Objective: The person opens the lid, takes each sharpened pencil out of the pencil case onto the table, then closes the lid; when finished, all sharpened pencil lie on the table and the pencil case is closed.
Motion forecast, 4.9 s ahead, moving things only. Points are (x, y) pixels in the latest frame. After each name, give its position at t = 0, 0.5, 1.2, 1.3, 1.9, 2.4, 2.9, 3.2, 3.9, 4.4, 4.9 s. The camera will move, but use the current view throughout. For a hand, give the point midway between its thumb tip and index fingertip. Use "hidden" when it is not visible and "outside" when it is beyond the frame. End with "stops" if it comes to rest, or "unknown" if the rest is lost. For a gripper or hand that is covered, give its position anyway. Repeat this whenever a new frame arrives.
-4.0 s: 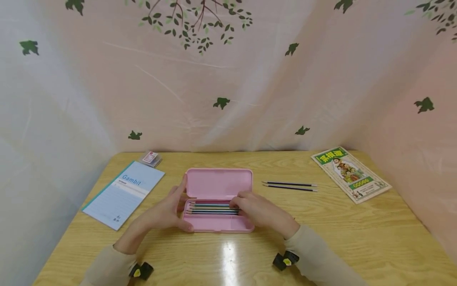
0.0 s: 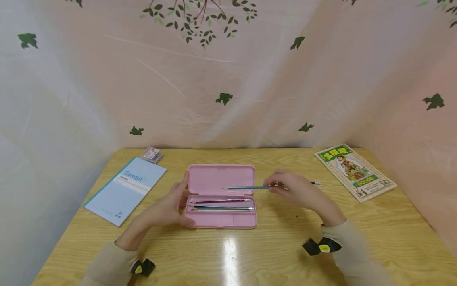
teal striped pencil: (250, 188) (291, 184) (293, 188) (292, 189) (292, 190) stops
right hand: (267, 189) (301, 187) (306, 191) (306, 191) (305, 191) (303, 188) (283, 184) (264, 193) (232, 211) stops

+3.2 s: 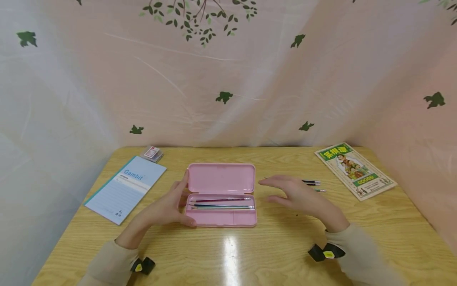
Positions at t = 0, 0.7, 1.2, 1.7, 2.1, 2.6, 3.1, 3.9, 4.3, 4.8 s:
teal pencil: (222, 205) (222, 205) (220, 205) (220, 206) (219, 207) (219, 207) (229, 195) (261, 177) (277, 179) (292, 187)
right hand: (263, 192) (232, 210) (232, 210) (232, 209) (233, 209) (235, 208) (247, 197) (277, 182) (292, 180) (308, 189)

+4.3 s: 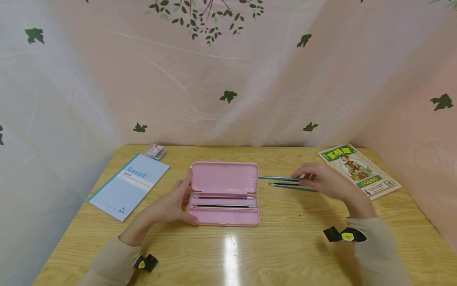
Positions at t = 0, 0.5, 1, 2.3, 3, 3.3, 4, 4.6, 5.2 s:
teal pencil: (282, 179) (296, 187) (302, 191) stops
right hand: (296, 180) (312, 190) (316, 194) (293, 182) (242, 200) (235, 208) stops

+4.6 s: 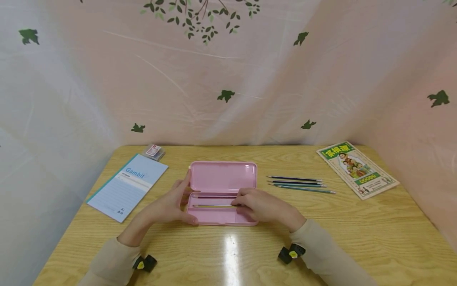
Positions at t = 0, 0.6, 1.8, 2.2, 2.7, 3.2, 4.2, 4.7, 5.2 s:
yellow pencil: (221, 206) (221, 207) (224, 210) (238, 197) (259, 185) (285, 181) (300, 191) stops
right hand: (235, 208) (234, 208) (241, 206) (253, 197) (276, 187) (294, 184) (315, 194) stops

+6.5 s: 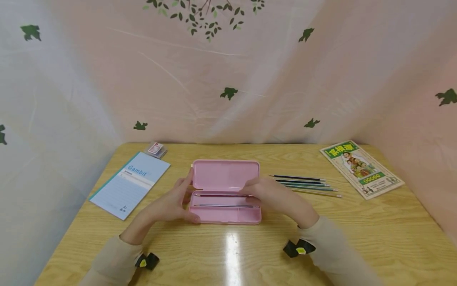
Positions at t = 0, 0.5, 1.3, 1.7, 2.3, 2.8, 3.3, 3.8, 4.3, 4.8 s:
red striped pencil: (224, 195) (224, 195) (222, 201) (223, 202) (222, 201) (229, 195) (265, 186) (297, 183) (309, 189) (311, 197)
right hand: (243, 200) (238, 205) (239, 202) (239, 203) (239, 202) (246, 197) (280, 189) (313, 189) (324, 193) (325, 198)

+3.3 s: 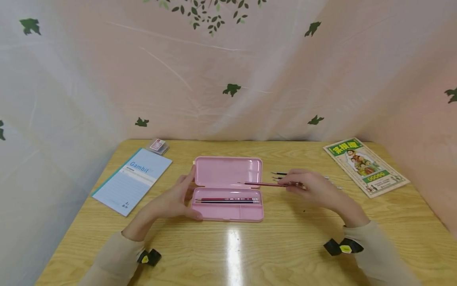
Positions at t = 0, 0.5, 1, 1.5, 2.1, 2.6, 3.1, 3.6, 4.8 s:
red striped pencil: (268, 184) (300, 182) (312, 187) (314, 196) stops
right hand: (283, 187) (316, 187) (327, 191) (328, 197) (326, 198) (325, 195) (298, 186) (252, 196) (241, 201)

